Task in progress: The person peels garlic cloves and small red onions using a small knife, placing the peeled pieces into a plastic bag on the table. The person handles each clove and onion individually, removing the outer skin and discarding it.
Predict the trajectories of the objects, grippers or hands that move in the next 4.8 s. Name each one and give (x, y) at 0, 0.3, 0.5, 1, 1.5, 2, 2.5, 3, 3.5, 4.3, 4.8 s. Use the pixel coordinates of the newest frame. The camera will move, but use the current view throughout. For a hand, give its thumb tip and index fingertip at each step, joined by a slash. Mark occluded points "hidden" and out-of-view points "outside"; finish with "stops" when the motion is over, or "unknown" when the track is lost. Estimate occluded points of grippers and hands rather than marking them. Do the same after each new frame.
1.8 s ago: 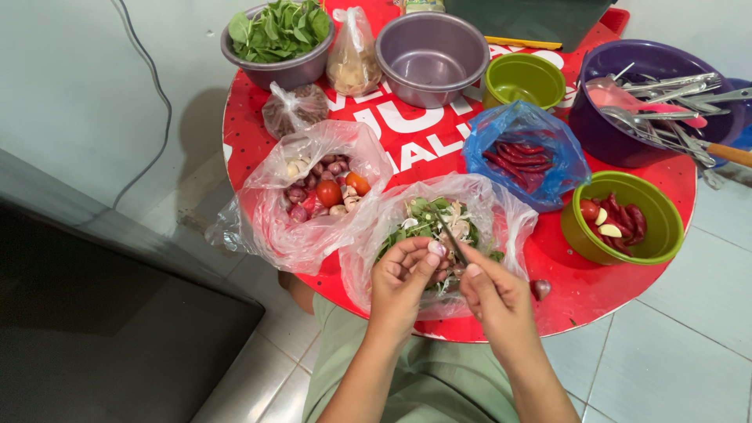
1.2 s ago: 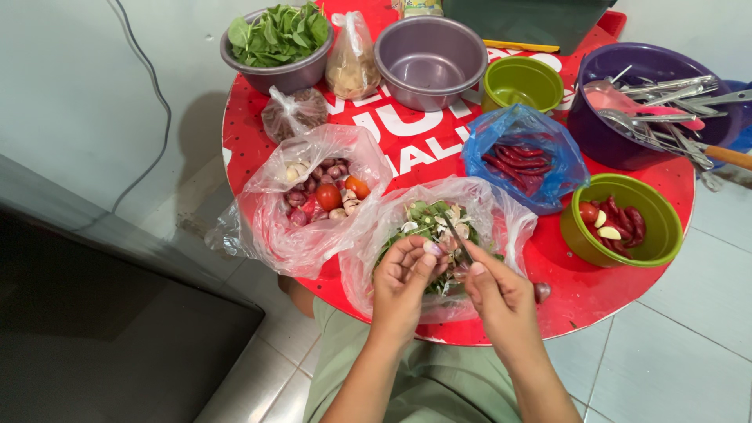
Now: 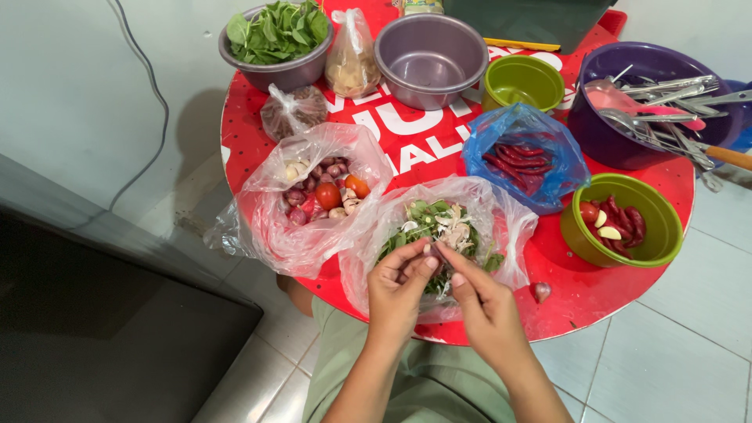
small paring knife: (444, 260) (453, 253) (466, 255) (442, 258) (435, 242) (432, 242) (447, 255) stops
right hand: (455, 278)/(445, 249) (465, 274)/(456, 245) (473, 268)/(467, 236) (453, 279)/(451, 241) (456, 272)/(450, 239) stops

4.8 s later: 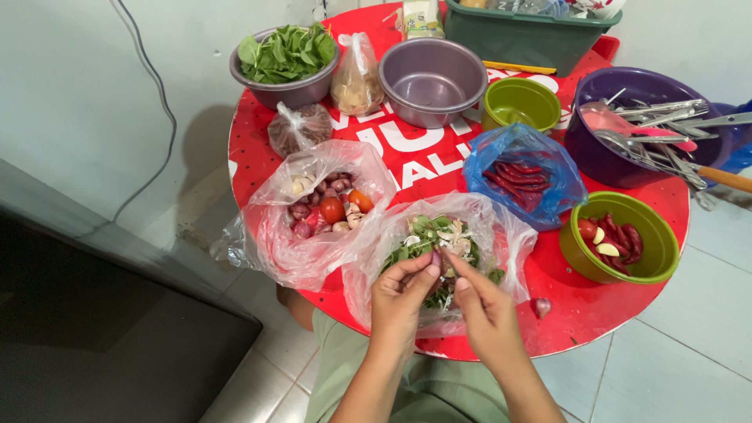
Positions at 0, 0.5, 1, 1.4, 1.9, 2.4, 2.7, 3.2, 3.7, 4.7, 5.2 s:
small paring knife: (448, 267) (443, 265) (441, 266) (451, 266) (445, 266) (450, 267) (443, 266) (443, 268) (438, 263) (453, 254) (428, 258)

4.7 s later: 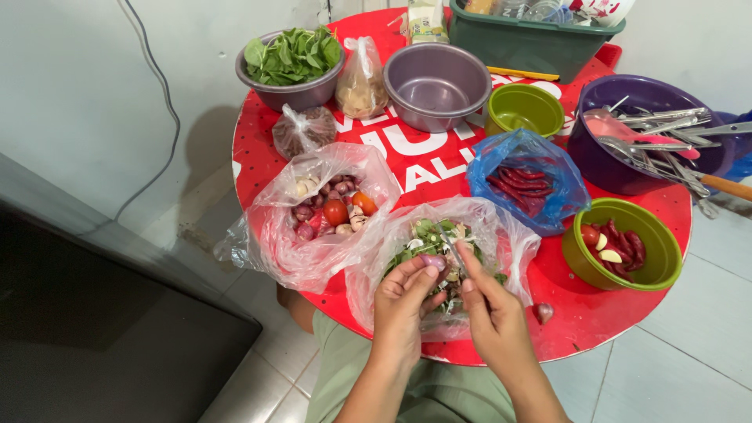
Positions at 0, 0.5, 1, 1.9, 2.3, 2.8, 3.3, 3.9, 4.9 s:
small paring knife: (457, 257) (431, 261) (443, 272) (443, 271) (459, 271) (455, 272) (452, 262) (462, 267) (452, 256)
small slim purple shallot: (435, 262) (427, 263) (430, 261) (434, 261) (439, 265) (442, 266) (443, 268) (436, 271) (411, 252)
left hand: (429, 269)/(429, 261) (424, 267)/(426, 259) (425, 268)/(425, 258) (428, 269)/(430, 254) (439, 274)/(435, 254) (446, 279)/(439, 258) (447, 281)/(442, 259) (427, 270)/(439, 260) (406, 257)/(409, 245)
right hand: (465, 285)/(462, 249) (455, 295)/(444, 261) (454, 295)/(445, 258) (461, 295)/(450, 262) (466, 291)/(455, 259) (465, 293)/(455, 261) (473, 293)/(461, 261) (474, 285)/(463, 255) (462, 277)/(448, 242)

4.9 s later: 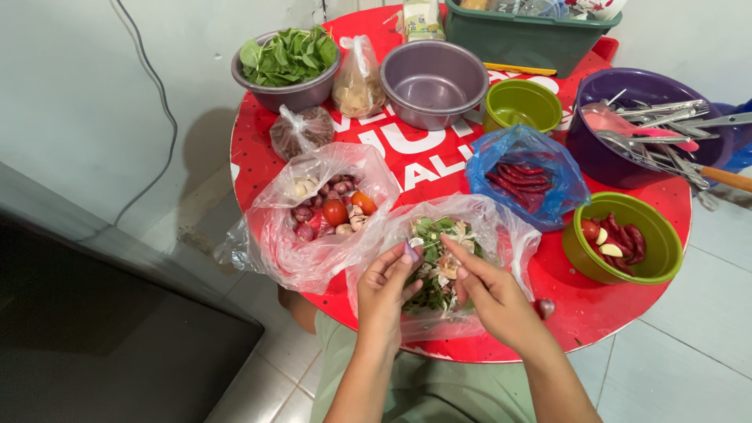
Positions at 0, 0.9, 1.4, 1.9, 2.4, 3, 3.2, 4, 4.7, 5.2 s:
small paring knife: (451, 255) (638, 270) (652, 275) (583, 247) (553, 264) (458, 271) (446, 271) (444, 265) (452, 264) (441, 280)
small slim purple shallot: (410, 251) (609, 244) (601, 242) hidden hidden hidden hidden hidden hidden hidden
round reddish shallot: (545, 308) hidden hidden (562, 273) (506, 261) (438, 268) (430, 266) (442, 277) (425, 261) (411, 254)
green bowl with chilies, tomato and garlic: (622, 239) (622, 239) (622, 239) (626, 233) (596, 263) (581, 273) stops
left hand: (405, 257)/(408, 245) (612, 246)/(605, 240) (551, 306)/(557, 293) (556, 282)/(569, 263) (500, 267)/(501, 249) (432, 272)/(430, 253) (427, 273)/(427, 252) (445, 289)/(445, 275) (423, 269)/(420, 254) (409, 264)/(406, 250)
right hand: (461, 276)/(447, 241) (610, 285)/(605, 276) (630, 291)/(624, 281) (579, 261)/(586, 243) (555, 279)/(546, 261) (472, 290)/(457, 256) (467, 289)/(450, 258) (463, 288)/(449, 257) (473, 286)/(456, 255) (465, 301)/(448, 272)

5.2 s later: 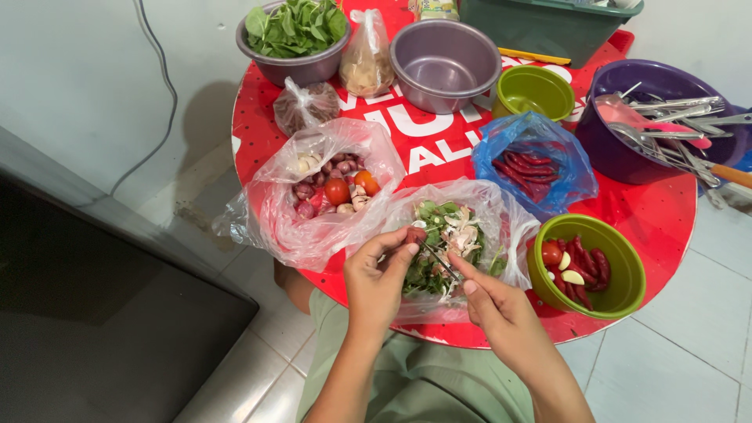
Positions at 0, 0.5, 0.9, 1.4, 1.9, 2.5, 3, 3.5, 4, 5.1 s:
small paring knife: (443, 264) (447, 258) (442, 255) (440, 247) (436, 256) (448, 258) (455, 256) (458, 252) (446, 257) (453, 252)
round reddish shallot: (415, 236) (428, 238) (429, 244) (431, 252) (434, 253) (435, 263) (433, 254) (441, 263) (437, 255) (440, 251)
left hand: (412, 246)/(409, 232) (420, 249)/(420, 233) (427, 255)/(427, 234) (430, 258)/(430, 244) (432, 261)/(430, 244) (428, 265)/(434, 250) (429, 261)/(429, 245) (432, 264)/(435, 252) (434, 263)/(430, 248) (431, 257)/(430, 249)
right hand: (467, 287)/(451, 257) (466, 283)/(459, 240) (461, 279)/(450, 242) (461, 275)/(454, 245) (461, 286)/(453, 249) (462, 272)/(452, 250) (465, 275)/(456, 240) (465, 273)/(460, 238) (461, 281)/(451, 246) (463, 270)/(454, 243)

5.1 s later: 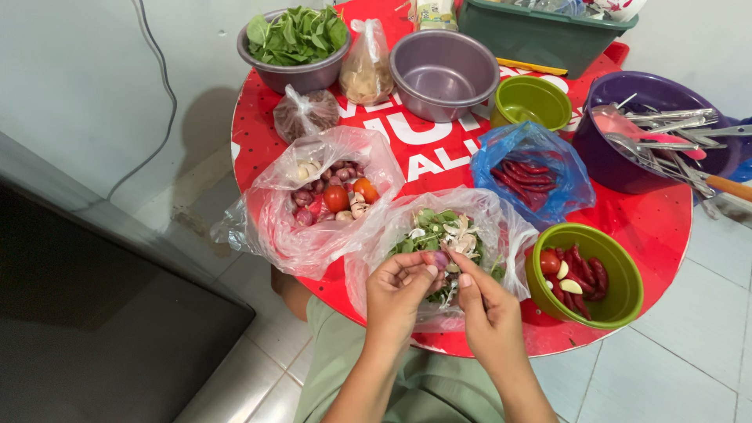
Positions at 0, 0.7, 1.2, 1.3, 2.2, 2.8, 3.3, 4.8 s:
right hand: (463, 280)/(453, 253) (472, 277)/(458, 253) (460, 283)/(455, 252) (462, 283)/(457, 256) (467, 279)/(451, 251) (471, 279)/(456, 253) (462, 289)/(450, 259) (458, 296)/(450, 264)

